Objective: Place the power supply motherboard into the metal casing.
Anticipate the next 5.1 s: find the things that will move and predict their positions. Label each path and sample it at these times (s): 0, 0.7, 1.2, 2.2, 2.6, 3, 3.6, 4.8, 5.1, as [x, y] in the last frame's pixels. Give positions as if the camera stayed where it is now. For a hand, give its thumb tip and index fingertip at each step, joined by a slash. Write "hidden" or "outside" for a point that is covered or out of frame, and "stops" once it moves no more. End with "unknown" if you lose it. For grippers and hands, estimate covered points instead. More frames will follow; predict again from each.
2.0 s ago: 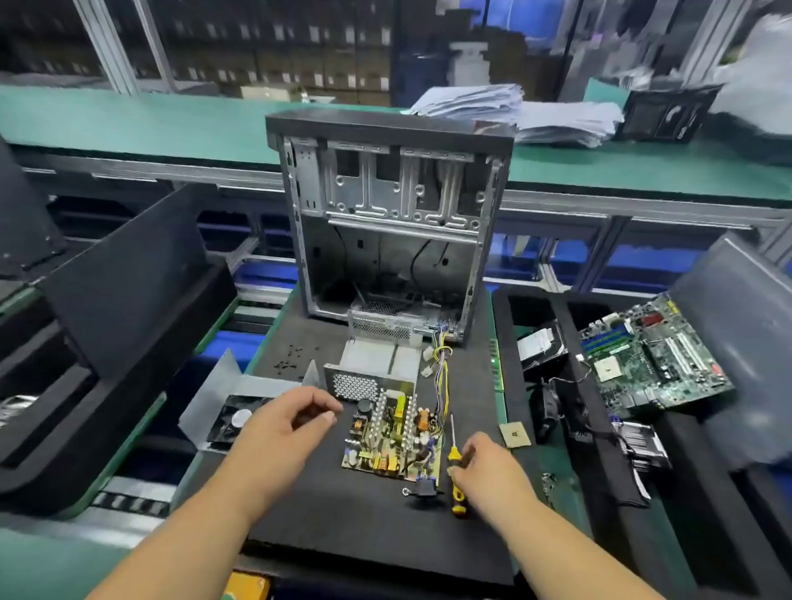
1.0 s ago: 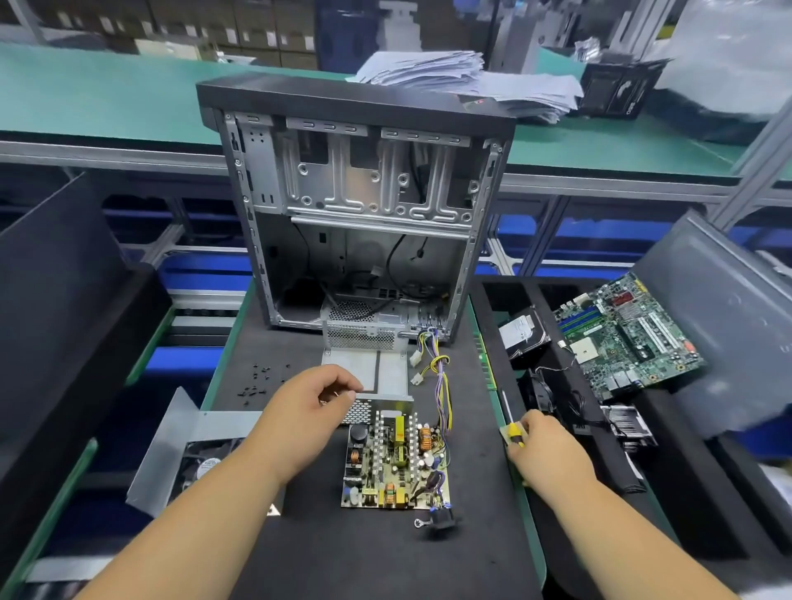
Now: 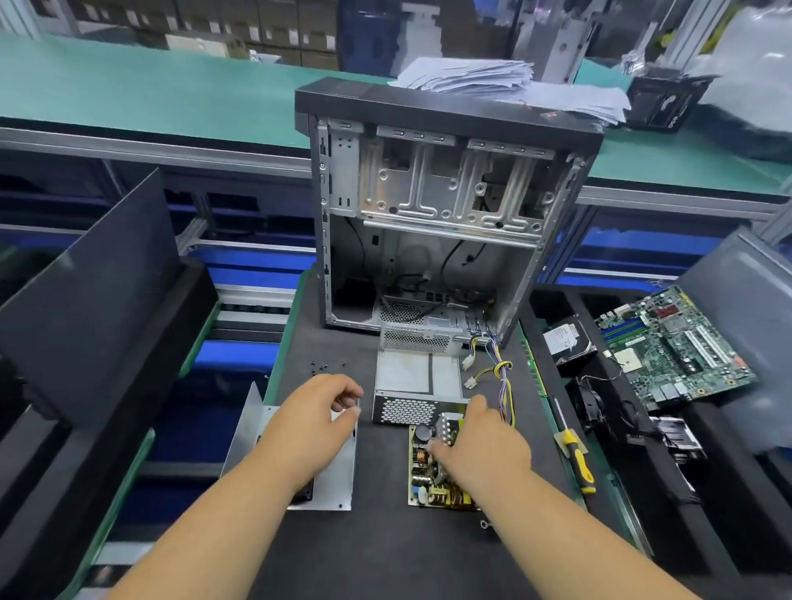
power supply circuit board with wires: [447, 465] [539, 433] [600, 397] [583, 390] [564, 396] [557, 397] [533, 398] [498, 441] [500, 440]
perforated metal power supply casing: [420, 375] [421, 379] [457, 398] [472, 433] [489, 452] [499, 464] stops
left hand: [353, 408]/[364, 399] [392, 393]/[400, 385] [485, 435]/[481, 418] [437, 432]/[433, 399] [450, 459]/[457, 435] [461, 447]/[455, 432] [391, 294]/[405, 316] [466, 380]/[471, 353] [491, 444]/[488, 387]
right hand: [428, 437]/[471, 417] [529, 399]/[572, 384] [591, 373]/[623, 341] [573, 379]/[589, 339] [554, 385]/[569, 341] [547, 384]/[560, 341] [530, 398]/[529, 353] [496, 442]/[495, 403] [493, 442]/[500, 397]

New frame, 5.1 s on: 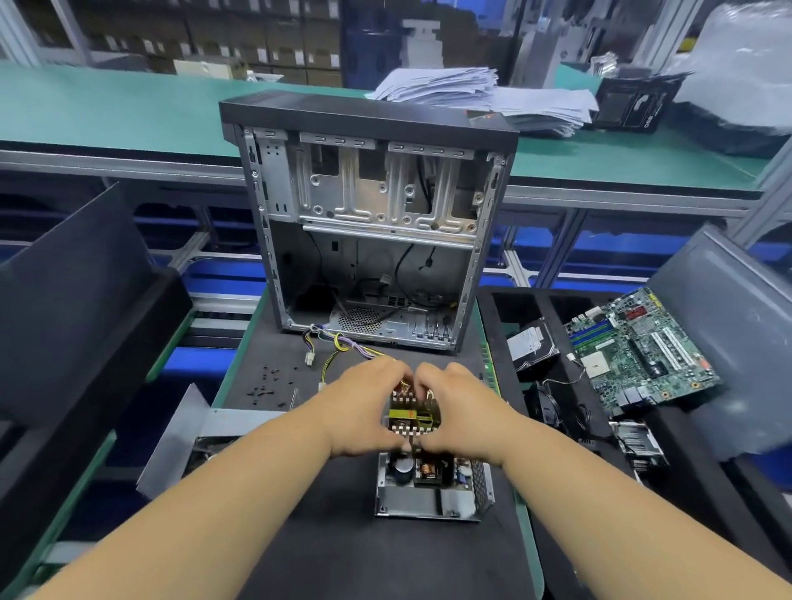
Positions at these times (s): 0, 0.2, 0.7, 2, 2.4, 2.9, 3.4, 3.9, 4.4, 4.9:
power supply circuit board with wires: [424, 442] [424, 443] [429, 443] [428, 468] [428, 466] [421, 466] stops
left hand: [412, 446]/[415, 389] [418, 443]/[417, 390] [423, 452]/[422, 396] [430, 477]/[417, 422] [429, 470]/[415, 418] [377, 406]/[381, 391] [372, 416]/[380, 388] [373, 415]/[381, 385] [370, 412]/[370, 386] [392, 408]/[398, 383]
right hand: [413, 444]/[422, 398] [413, 446]/[421, 398] [441, 398]/[442, 368] [438, 403]/[414, 396] [439, 432]/[409, 406] [425, 471]/[413, 423] [414, 468]/[402, 417] [411, 470]/[398, 415] [451, 398]/[446, 377] [504, 456]/[531, 438]

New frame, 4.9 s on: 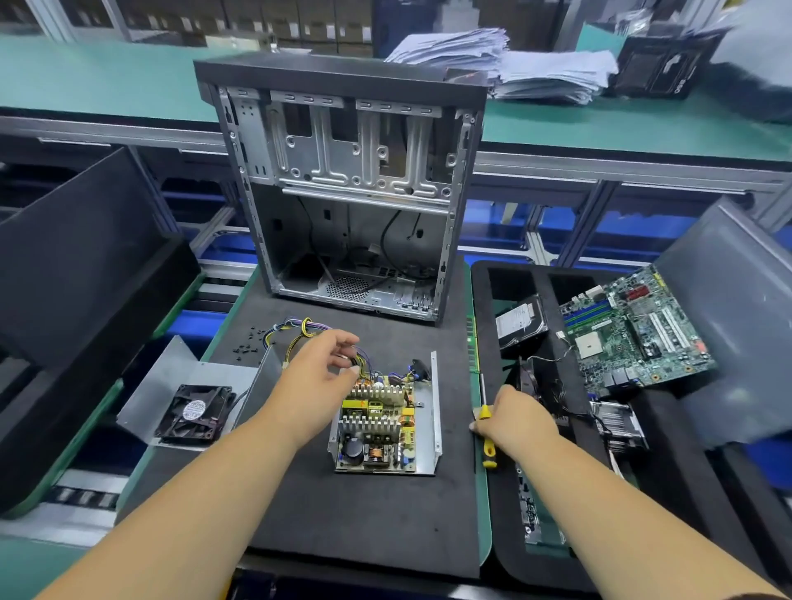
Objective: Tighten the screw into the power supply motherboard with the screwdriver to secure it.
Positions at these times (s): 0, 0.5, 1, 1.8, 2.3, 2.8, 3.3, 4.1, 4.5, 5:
yellow and black screwdriver: [486, 421] [474, 344] [322, 320] [241, 306] [222, 281] [213, 270] [206, 280] [243, 288] [300, 309] [432, 385]
small black screw: hidden hidden hidden [230, 318] [207, 291] [208, 288] [203, 294] [235, 299] [281, 316] [373, 377]
left hand: [351, 366]/[358, 342] [330, 386]/[338, 362] [190, 365]/[198, 347] [171, 322]/[178, 311] [172, 308]/[179, 299] [219, 292]/[224, 292] [215, 299]/[220, 295] [243, 304]/[246, 302] [288, 318]/[296, 317] [359, 370]/[363, 349]
right hand: [471, 424]/[500, 409] [469, 347]/[472, 351] [337, 322]/[332, 324] [259, 311]/[259, 309] [252, 290]/[249, 287] [254, 280]/[247, 274] [249, 290]/[243, 285] [286, 295]/[289, 287] [335, 308]/[348, 305] [446, 369]/[462, 370]

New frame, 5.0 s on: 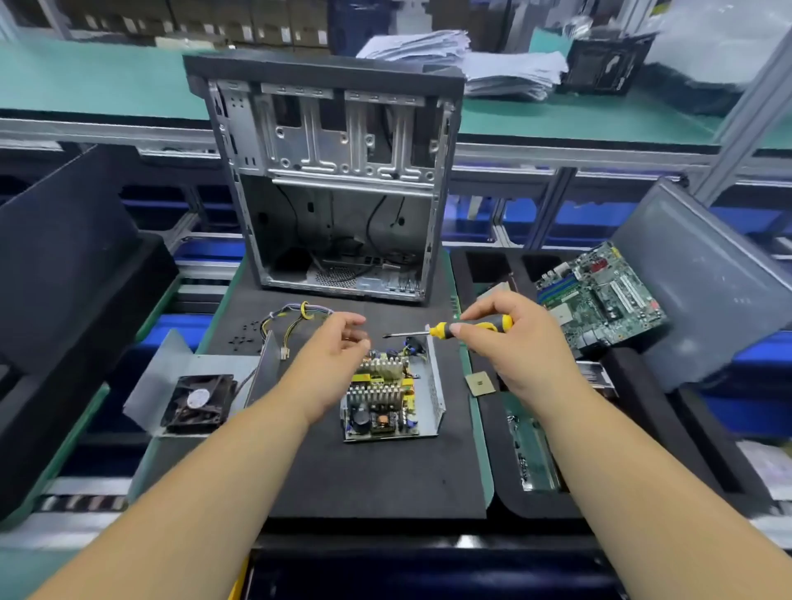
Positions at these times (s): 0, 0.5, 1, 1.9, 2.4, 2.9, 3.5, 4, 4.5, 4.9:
yellow and black screwdriver: [445, 330] [456, 364] [441, 385] [435, 392] [431, 398] [425, 389] [426, 392] [429, 400] stops
small black screw: [386, 336] [417, 384] [413, 412] [410, 427] stops
left hand: [366, 339]/[367, 321] [397, 403]/[390, 348] [393, 393]/[389, 350] stops
right hand: [451, 324]/[465, 323] [458, 357]/[467, 351] [443, 382]/[448, 375] [432, 394]/[434, 388] [426, 399]/[429, 388] [421, 375]/[425, 367] [420, 369]/[420, 349] [418, 360]/[423, 356] [423, 373]/[435, 371] [426, 371]/[425, 367]

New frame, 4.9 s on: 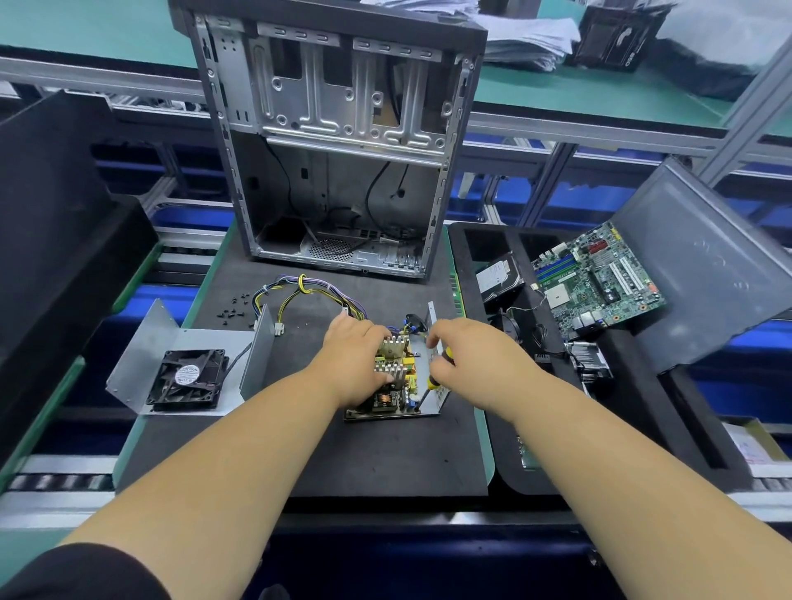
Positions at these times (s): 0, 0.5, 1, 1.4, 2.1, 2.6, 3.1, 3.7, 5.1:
right hand: [433, 350]/[431, 345] [431, 362]/[436, 354] [440, 365]/[443, 352] [436, 347]/[463, 362] [432, 356]/[444, 346] [431, 360]/[453, 348] [429, 362]/[447, 352] [423, 363]/[449, 352] [421, 366]/[437, 356]

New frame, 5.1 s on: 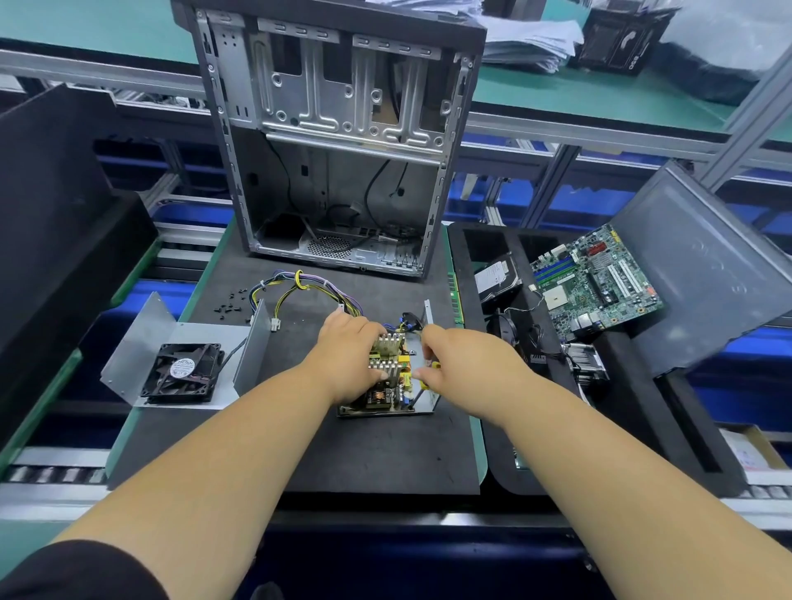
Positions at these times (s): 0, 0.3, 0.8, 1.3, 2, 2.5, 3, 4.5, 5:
yellow and black screwdriver: [429, 375] [430, 377] [432, 375] [426, 301] [298, 227] [257, 244] [264, 251] [427, 205] [485, 215]
small black screw: hidden hidden hidden hidden hidden hidden [238, 268] [365, 221] [418, 227]
left hand: [390, 370]/[386, 324] [390, 369]/[384, 324] [390, 371]/[385, 322] [329, 311]/[340, 294] [192, 252]/[198, 245] [180, 258]/[187, 253] [185, 256]/[192, 251] [357, 231]/[363, 227] [401, 241]/[414, 231]
right hand: [415, 364]/[431, 354] [422, 362]/[439, 350] [421, 359]/[442, 351] [438, 293]/[442, 296] [313, 224]/[308, 218] [266, 239]/[263, 238] [271, 244]/[270, 246] [453, 199]/[446, 193] [512, 208]/[505, 199]

